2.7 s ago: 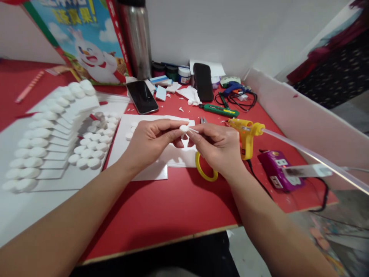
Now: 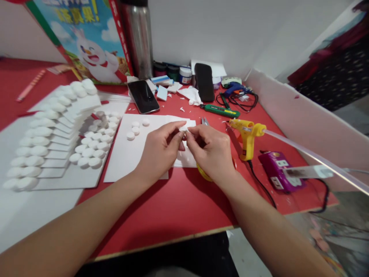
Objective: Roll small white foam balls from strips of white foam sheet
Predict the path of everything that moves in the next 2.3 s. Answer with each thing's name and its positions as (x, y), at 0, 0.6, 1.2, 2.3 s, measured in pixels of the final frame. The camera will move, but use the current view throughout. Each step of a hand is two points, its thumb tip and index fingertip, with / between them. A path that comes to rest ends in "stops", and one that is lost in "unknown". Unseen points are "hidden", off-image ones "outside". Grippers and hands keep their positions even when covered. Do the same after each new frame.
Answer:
left hand: (186, 132)/(188, 124) (187, 132)/(187, 127) (188, 135)/(190, 135) (189, 133)/(187, 136)
right hand: (189, 134)/(186, 138) (187, 135)/(186, 141) (190, 134)/(190, 138) (201, 125)/(197, 130)

